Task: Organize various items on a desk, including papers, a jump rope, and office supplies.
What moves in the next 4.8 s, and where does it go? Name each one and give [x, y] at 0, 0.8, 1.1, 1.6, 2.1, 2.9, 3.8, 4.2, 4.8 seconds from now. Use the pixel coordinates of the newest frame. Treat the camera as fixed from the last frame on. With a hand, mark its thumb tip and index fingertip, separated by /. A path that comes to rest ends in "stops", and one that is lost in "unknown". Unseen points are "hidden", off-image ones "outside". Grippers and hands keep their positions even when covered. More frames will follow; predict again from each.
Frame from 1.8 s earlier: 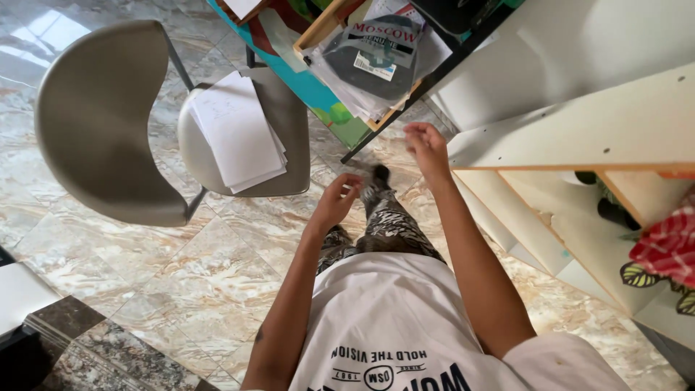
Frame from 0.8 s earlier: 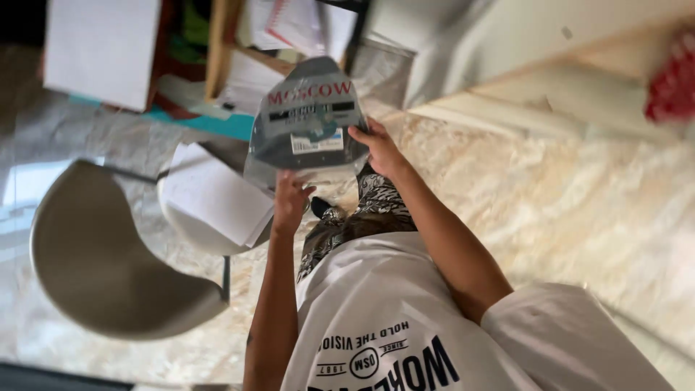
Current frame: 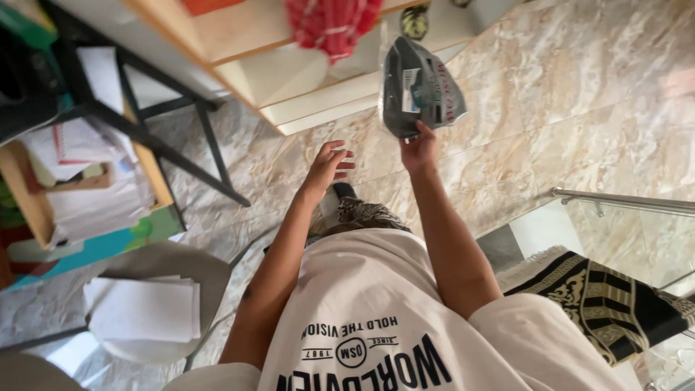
dark item in Moscow plastic bag: [421, 89] [415, 71] [417, 63] [411, 54] stops
purple toothbrush with blue cap: hidden hidden hidden hidden hidden [138, 161] [124, 155] [131, 162] [320, 118]
left hand: [342, 150]/[342, 142] [353, 145]/[352, 139] [352, 138]/[352, 133] [354, 143]/[355, 140] [385, 157]/[381, 149] [248, 265]/[250, 257] [144, 251]/[151, 244] [157, 236]/[164, 230] [248, 190]/[257, 189]
right hand: [420, 122]/[419, 117] [408, 91]/[417, 87] [405, 76]/[416, 71] [404, 85]/[400, 88] [399, 112]/[399, 115] [266, 211]/[266, 213] [141, 166]/[132, 145] [146, 174]/[148, 170] [314, 118]/[314, 123]

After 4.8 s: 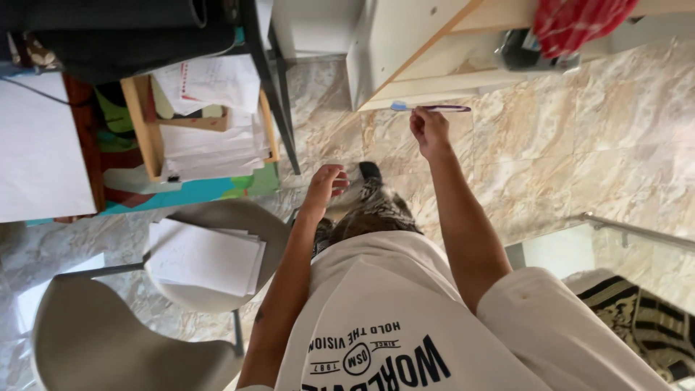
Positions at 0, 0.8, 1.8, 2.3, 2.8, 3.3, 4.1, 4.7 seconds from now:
purple toothbrush with blue cap: [430, 108] [412, 59] hidden hidden hidden hidden hidden hidden
loose-leaf sheet with a drawn table: [220, 81] [220, 81] [220, 81] [237, 76] [229, 56] [182, 96] [227, 117] [226, 116]
paper stack with red booklet: [212, 139] [212, 139] [212, 139] [212, 139] [212, 139] [212, 139] [245, 116] [244, 115]
left hand: [335, 167]/[341, 168] [380, 105]/[386, 102] [243, 177]/[249, 173] [225, 160]/[230, 155] [223, 167]/[228, 163] [179, 142]/[170, 144] [193, 106]/[180, 132] [197, 113]/[182, 132]
right hand: [419, 107]/[418, 111] [407, 62]/[407, 69] [250, 115]/[227, 84] [270, 110]/[258, 103] [257, 97]/[256, 94] [236, 110]/[235, 106] [240, 91]/[283, 76] [225, 74]/[249, 85]

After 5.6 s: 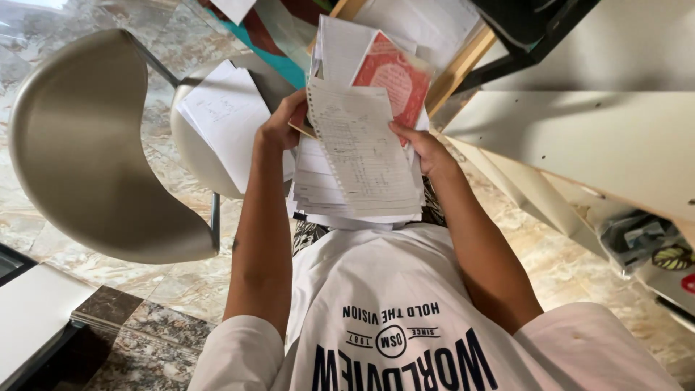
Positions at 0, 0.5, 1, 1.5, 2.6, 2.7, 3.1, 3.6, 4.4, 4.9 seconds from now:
loose-leaf sheet with a drawn table: [361, 147] [313, 184] [292, 189] [277, 160] [272, 131] stops
paper stack with red booklet: [367, 117] [324, 114] [248, 142] [241, 120] [251, 99] stops
stack of white lined paper: [424, 27] [424, 27] [424, 27] [424, 27] [414, 17] [413, 27] [408, 39] [409, 44] [394, 52] [368, 86]
left hand: [309, 87]/[326, 97] [268, 142]/[261, 109] [237, 189]/[224, 171] [233, 154]/[219, 146] [378, 28]/outside [385, 21]/outside [391, 29]/outside [392, 37]/[360, 9] [372, 47]/[352, 42] [338, 108]/[336, 100]
right hand: [393, 124]/[385, 126] [350, 148]/[353, 131] [289, 149]/[292, 141] [274, 127]/[277, 115] [424, 51]/[448, 36] [432, 38]/[458, 21] [439, 17]/[471, 15] [442, 11]/[468, 14] [445, 24]/[462, 30] [408, 58]/[420, 58]

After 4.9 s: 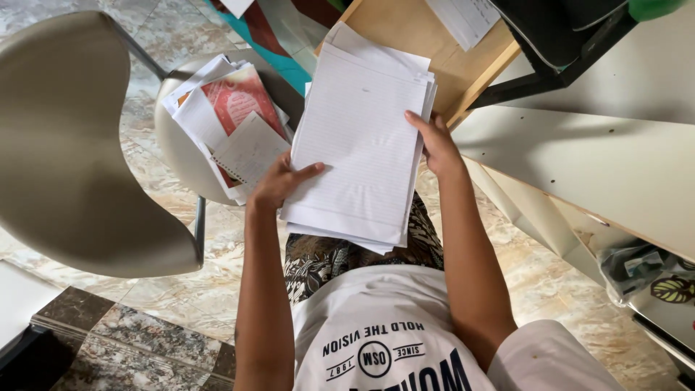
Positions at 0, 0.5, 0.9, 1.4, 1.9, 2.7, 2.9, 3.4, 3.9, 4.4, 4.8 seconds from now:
stack of white lined paper: [358, 141] [371, 146] [348, 140] [217, 154] [212, 139] [199, 145] stops
handwritten note pages: [465, 18] [465, 18] [465, 18] [465, 18] [465, 18] [396, 57] [396, 62] [378, 42] [390, 69] [393, 64] [396, 61]
left hand: [323, 169]/[321, 155] [322, 187]/[321, 168] [287, 201]/[281, 173] [201, 204]/[193, 197] [214, 174]/[175, 165] [376, 10]/outside [378, 8]/outside [353, 55]/[346, 25] [384, 32]/[374, 9] [395, 34]/[392, 11] [385, 28]/outside
right hand: [406, 115]/[419, 110] [398, 173]/[397, 161] [369, 177]/[369, 159] [233, 156]/[241, 152] [335, 70]/[335, 70] [437, 51]/[449, 57] [439, 59]/[445, 65] [401, 51]/[433, 58] [427, 61]/[442, 69] [406, 49]/[417, 55] [437, 94]/[435, 69]

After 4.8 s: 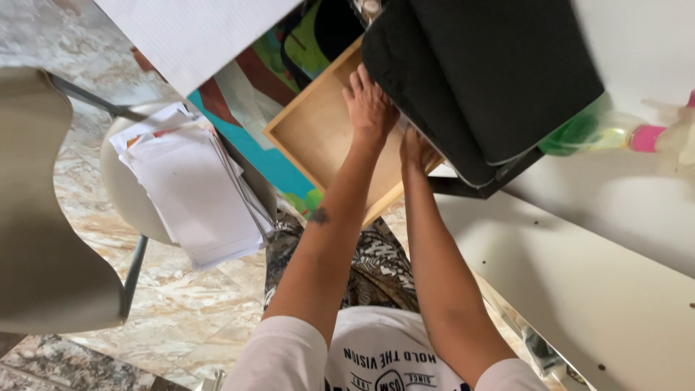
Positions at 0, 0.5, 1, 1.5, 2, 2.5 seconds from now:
handwritten note pages: [403, 123] [384, 129] [360, 137] [253, 251] [178, 310] [197, 268]
left hand: [395, 96]/[381, 65] [395, 96]/[387, 79] [328, 178]/[322, 157] [222, 237]/[231, 218] [113, 304]/[140, 270] [115, 292]/[140, 259]
right hand: [436, 143]/[435, 120] [412, 121]/[425, 118] [389, 163]/[417, 154] [295, 249]/[292, 219] [210, 271]/[207, 253] [271, 189]/[274, 184]

